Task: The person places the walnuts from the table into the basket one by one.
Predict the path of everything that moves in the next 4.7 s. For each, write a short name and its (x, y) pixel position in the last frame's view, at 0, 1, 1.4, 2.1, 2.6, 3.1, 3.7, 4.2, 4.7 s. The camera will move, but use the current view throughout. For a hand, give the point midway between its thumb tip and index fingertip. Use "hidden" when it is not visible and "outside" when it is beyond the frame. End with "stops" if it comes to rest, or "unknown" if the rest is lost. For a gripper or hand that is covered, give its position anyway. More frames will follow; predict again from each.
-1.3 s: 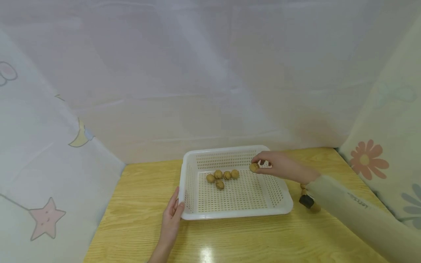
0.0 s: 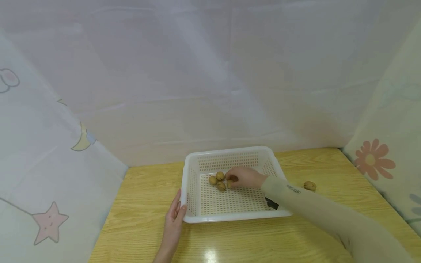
brown walnut: (310, 195) (310, 195) (310, 195) (310, 196) (309, 195) (307, 190) (299, 176) (268, 168) (241, 170)
right hand: (233, 184) (276, 171) (300, 178) (317, 195) (313, 194) (312, 189) (305, 177) (273, 170) (244, 172)

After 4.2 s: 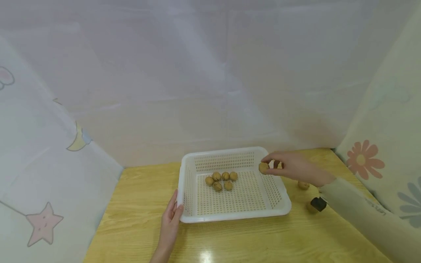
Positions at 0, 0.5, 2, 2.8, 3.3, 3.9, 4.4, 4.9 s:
brown walnut: (264, 167) (237, 170) (233, 183) stops
brown walnut: (312, 207) (312, 207) (312, 207) (312, 207) (312, 206) (312, 205) (308, 200) (295, 182)
right hand: (269, 169) (241, 172) (249, 166) (302, 183) (318, 204) (317, 206) (314, 202) (300, 184)

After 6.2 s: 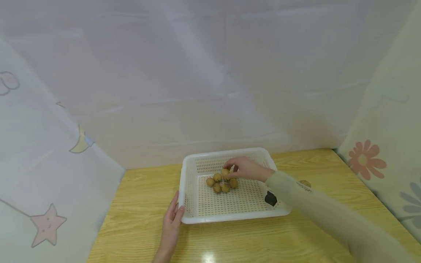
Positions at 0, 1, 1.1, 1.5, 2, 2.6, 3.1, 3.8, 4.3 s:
brown walnut: (225, 173) (221, 179) stops
right hand: (228, 174) (224, 180) (224, 181) (227, 176) (243, 168) (287, 171) (306, 179) (309, 184) (308, 180)

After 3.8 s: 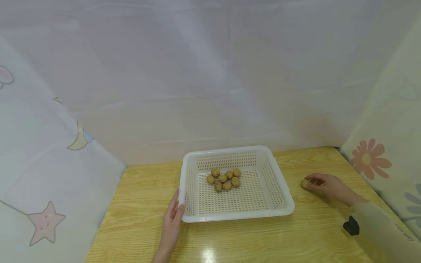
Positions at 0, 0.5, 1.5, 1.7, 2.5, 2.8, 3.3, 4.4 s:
brown walnut: (305, 183) (305, 179) (279, 167) (269, 166) (239, 167) (240, 175) (239, 178) (238, 179)
right hand: (311, 183) (311, 179) (284, 168) (275, 167) (243, 167) (245, 175) (244, 178) (291, 170)

